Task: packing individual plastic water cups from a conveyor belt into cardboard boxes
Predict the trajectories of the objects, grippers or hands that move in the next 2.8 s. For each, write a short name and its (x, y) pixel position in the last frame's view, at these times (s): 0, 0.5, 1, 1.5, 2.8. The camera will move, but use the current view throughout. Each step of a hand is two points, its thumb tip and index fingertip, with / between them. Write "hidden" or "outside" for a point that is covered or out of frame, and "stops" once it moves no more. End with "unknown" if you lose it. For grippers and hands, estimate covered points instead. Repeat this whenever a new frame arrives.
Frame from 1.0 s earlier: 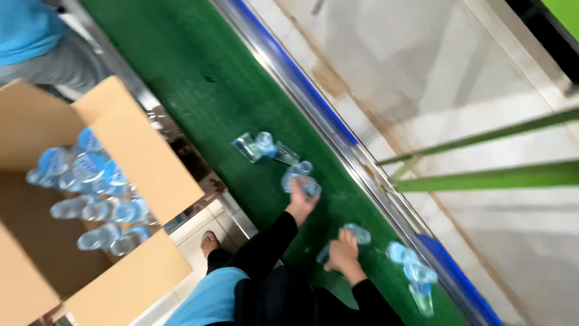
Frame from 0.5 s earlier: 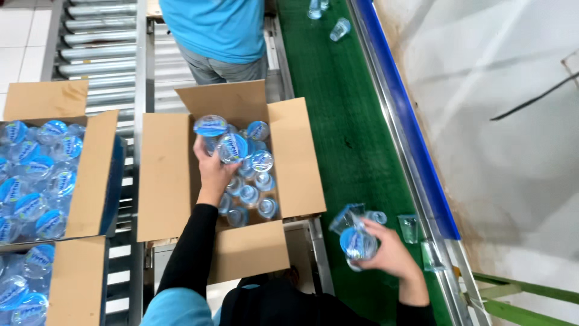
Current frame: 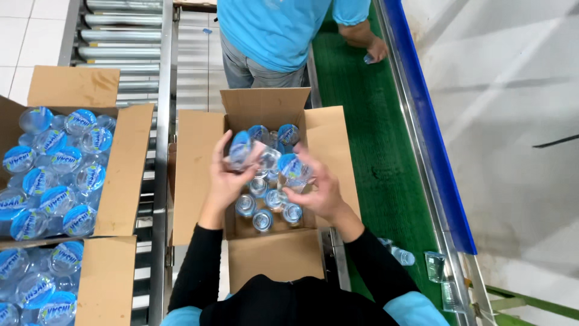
bunch of clear water cups with blue lids: (243, 151) (267, 151) hidden hidden hidden
pair of clear water cups with blue lids: (397, 253) (397, 253) (396, 307) (448, 301) (252, 197)
pair of clear water cups with blue lids: (443, 281) (443, 281) (443, 281) outside (272, 205)
left hand: (264, 170)/(237, 136) (305, 201)/(302, 181) (397, 314)/(380, 298) (446, 298)/(446, 300) (256, 215)/(258, 198)
right hand: (279, 196)/(286, 168) (375, 235)/(376, 234) outside outside (275, 249)/(287, 235)

